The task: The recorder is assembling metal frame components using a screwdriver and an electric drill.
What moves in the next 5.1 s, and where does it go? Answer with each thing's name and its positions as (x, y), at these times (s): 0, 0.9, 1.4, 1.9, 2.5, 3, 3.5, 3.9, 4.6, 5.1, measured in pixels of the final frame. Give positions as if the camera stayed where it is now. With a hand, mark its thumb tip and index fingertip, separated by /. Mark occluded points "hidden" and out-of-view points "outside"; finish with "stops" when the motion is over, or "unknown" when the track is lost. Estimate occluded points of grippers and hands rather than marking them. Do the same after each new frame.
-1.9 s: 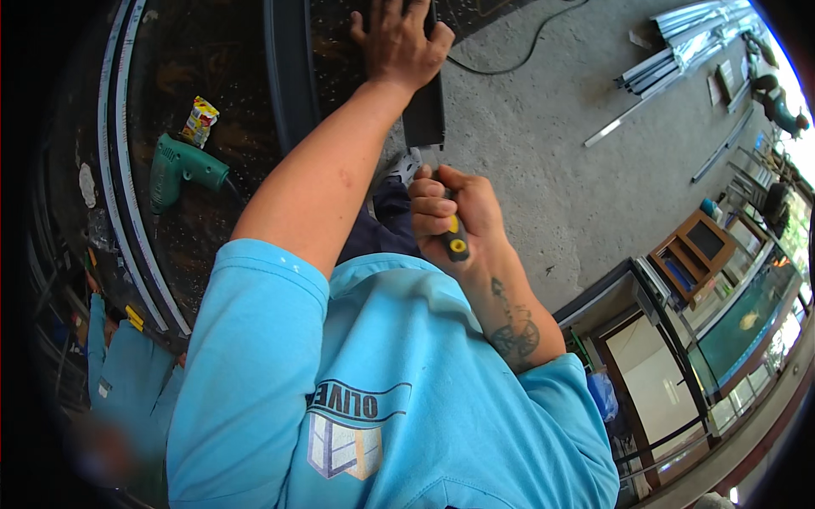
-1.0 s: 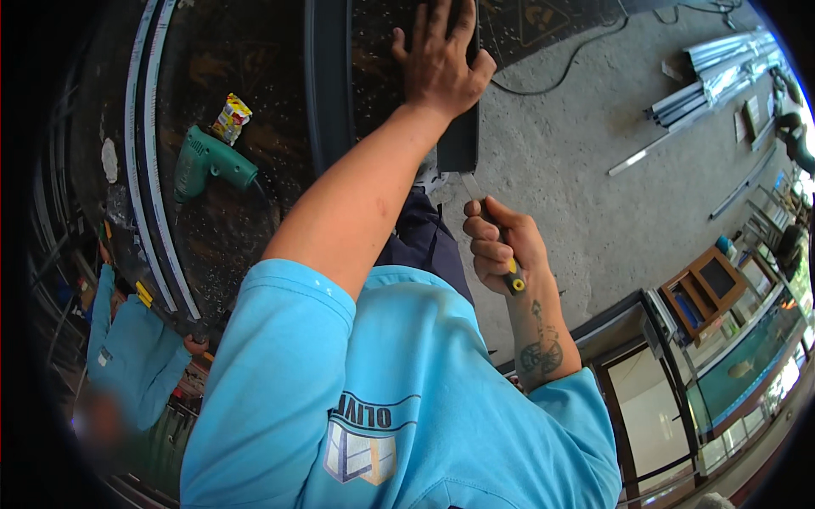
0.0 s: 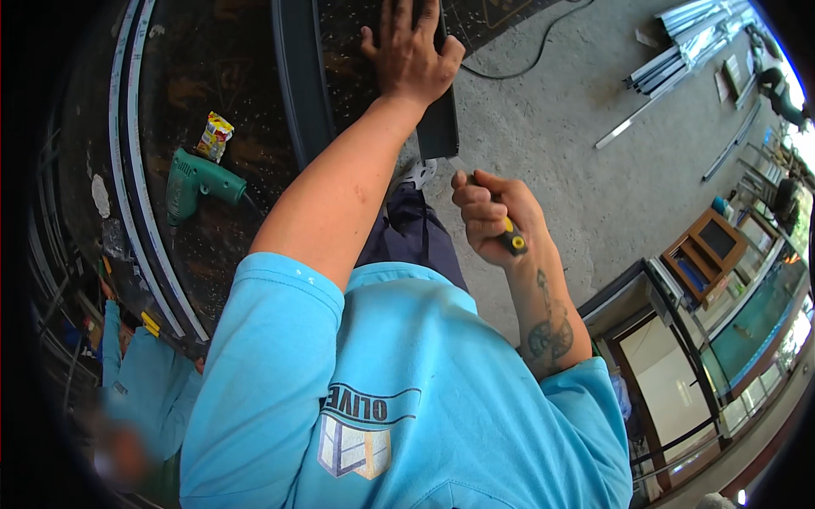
hand file with black and yellow handle: (492, 206) (496, 286) (576, 221) (597, 167) (740, 202) (533, 158) (558, 184) (517, 242) (544, 87) (561, 178)
long black aluminium channel: (437, 117) outside outside hidden (442, 197) outside outside outside outside outside
long black aluminium channel: (301, 76) (301, 76) (301, 76) (301, 76) (301, 76) (301, 76) (301, 76) (301, 76) outside (179, 24)
left hand: (451, 39)/outside (443, 55)/(427, 7) (431, 54)/(392, 45) (275, 245)/(237, 217) (194, 409)/(144, 420) (505, 171)/(463, 53) outside outside (298, 10)/(295, 17) (215, 100)/(222, 112)
right hand: (468, 171)/(460, 174) (509, 277)/(490, 280) (581, 224)/(556, 220) (580, 173)/(564, 178) (692, 225)/(729, 233) (532, 153)/(559, 173) (523, 184)/(539, 188) (472, 262)/(496, 260) (511, 99)/(527, 100) (534, 197)/(546, 191)

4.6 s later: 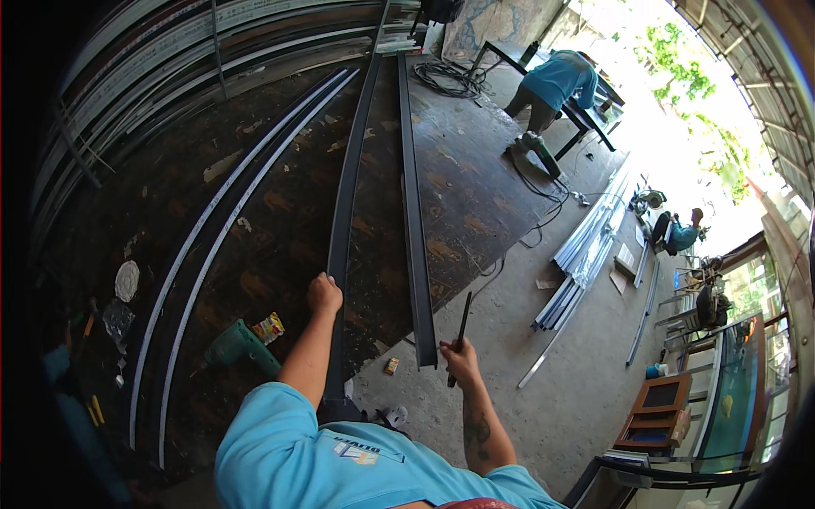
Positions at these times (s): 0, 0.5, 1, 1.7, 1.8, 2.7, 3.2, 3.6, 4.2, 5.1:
hand file with black and yellow handle: (460, 338) (476, 385) (505, 361) (539, 400) (521, 408) (436, 281) (448, 431) (446, 418) (440, 357) (392, 416)
long black aluminium channel: (415, 229) (415, 219) (415, 219) (415, 219) (415, 219) (415, 219) (415, 219) (415, 219) (416, 267) (423, 330)
long black aluminium channel: (341, 229) (302, 243) (368, 223) (414, 360) (405, 355) (414, 209) (387, 223) (391, 229) (382, 267) (382, 331)
left hand: (332, 277)/(327, 280) (285, 306)/(275, 316) (274, 398)/(265, 404) (290, 280)/(297, 270) (304, 266)/(308, 257) (404, 350)/(411, 334) (381, 200)/(380, 209) (384, 183)/(381, 192) (391, 313)/(381, 284) (400, 326)/(387, 300)
right hand: (442, 348)/(451, 348) (461, 399)/(468, 394) (502, 387)/(504, 379) (521, 422)/(538, 404) (508, 429)/(524, 413) (412, 297)/(435, 275) (433, 443)/(453, 429) (430, 435)/(449, 425) (431, 365)/(439, 354) (392, 419)/(391, 426)

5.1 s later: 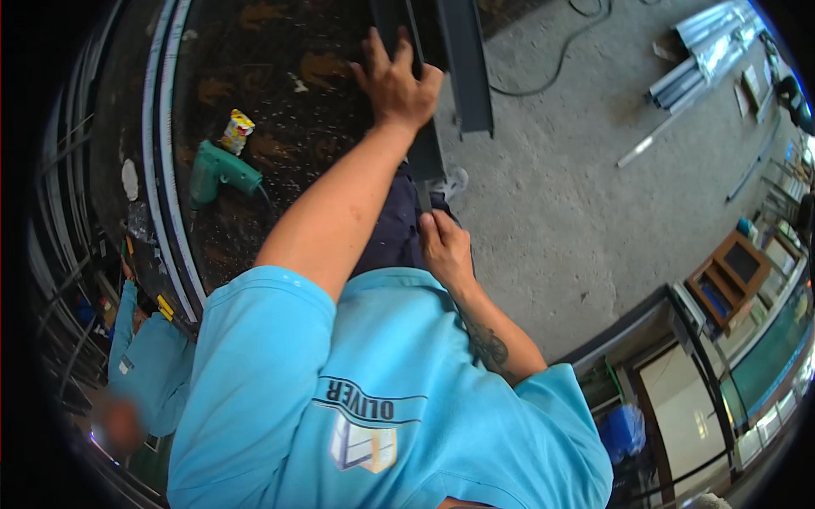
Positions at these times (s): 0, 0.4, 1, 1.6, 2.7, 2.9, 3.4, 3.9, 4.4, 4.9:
hand file with black and yellow handle: (427, 211) (420, 198) (426, 192) (426, 186) (423, 238) (426, 235) (416, 219) (426, 214) (443, 230) (446, 225)
long black aluminium channel: (407, 76) (414, 108) (417, 112) (415, 112) (420, 95) (420, 87) (424, 90) (416, 79) (418, 94) (419, 100)
right hand: (425, 217)/(425, 225) (421, 213)/(421, 224) (432, 205)/(429, 207) (432, 201)/(437, 210) (430, 220)/(416, 218) (430, 219)/(415, 232) (432, 204)/(413, 218) (433, 198)/(423, 216) (449, 209)/(445, 227) (445, 199)/(438, 213)

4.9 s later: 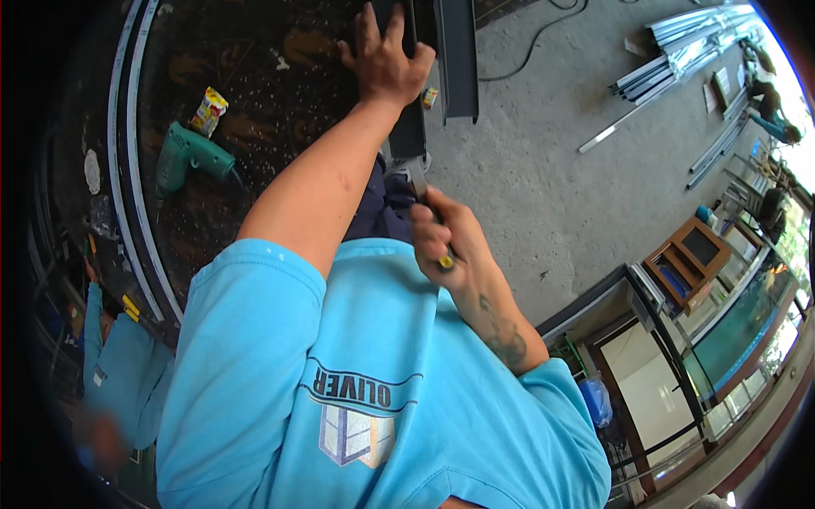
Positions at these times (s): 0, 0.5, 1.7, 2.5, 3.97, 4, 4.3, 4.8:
hand file with black and yellow handle: (428, 207) (440, 202) (419, 213) (424, 195) (458, 169) (457, 162) (463, 167) (452, 235)
long black aluminium channel: (457, 59) (457, 59) (457, 59) (457, 59) (445, 79) (445, 80) (445, 79) (420, 48)
long black aluminium channel: (402, 83) (403, 89) (405, 85) (402, 59) (351, 14) stops
left hand: (420, 47)/(400, 8) (425, 45)/(403, 4) (425, 48)/(402, 8) (429, 52)/(407, 8) (469, 31)/outside (468, 31)/outside (467, 31)/outside (448, 13)/outside
right hand: (427, 182)/(420, 195) (440, 175)/(441, 196) (428, 188)/(414, 186) (434, 184)/(421, 196) (457, 181)/(444, 199) (460, 183)/(446, 201) (468, 172)/(455, 193) (466, 218)/(450, 214)

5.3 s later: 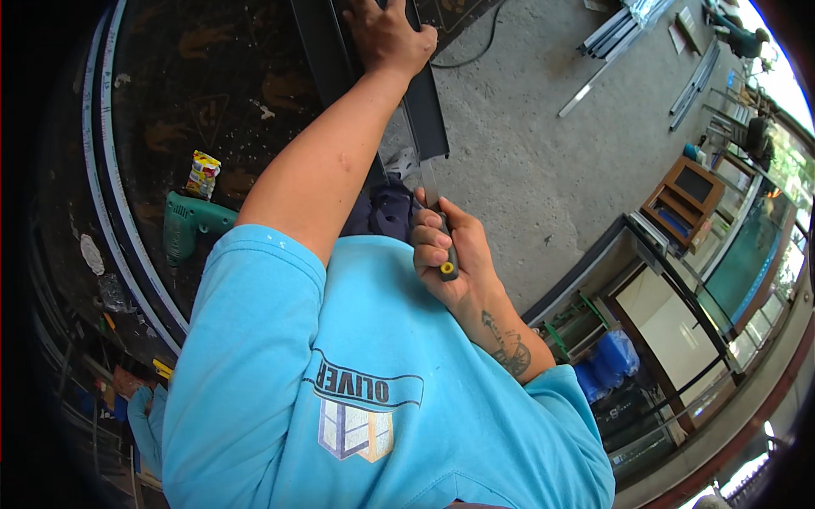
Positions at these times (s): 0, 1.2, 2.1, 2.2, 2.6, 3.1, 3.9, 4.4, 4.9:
hand file with black and yellow handle: (437, 216) (432, 215) (453, 196) (452, 185) (466, 196) (464, 193) (431, 203) (560, 216) outside
long black aluminium channel: (419, 92) (420, 89) (423, 86) (423, 89) (422, 88) (427, 89) (424, 87) outside outside
left hand: (423, 24)/outside (425, 23)/outside (419, 26)/outside (417, 26)/outside (412, 25)/outside (420, 26)/outside (431, 26)/outside (425, 25)/outside (324, 213)/(303, 200)
right hand: (443, 205)/(428, 198) (432, 193)/(419, 187) (456, 179)/(445, 176) (459, 174)/(450, 172) (466, 173)/(456, 174) (469, 173)/(456, 173) (444, 191)/(426, 186) (579, 229)/(549, 210) outside

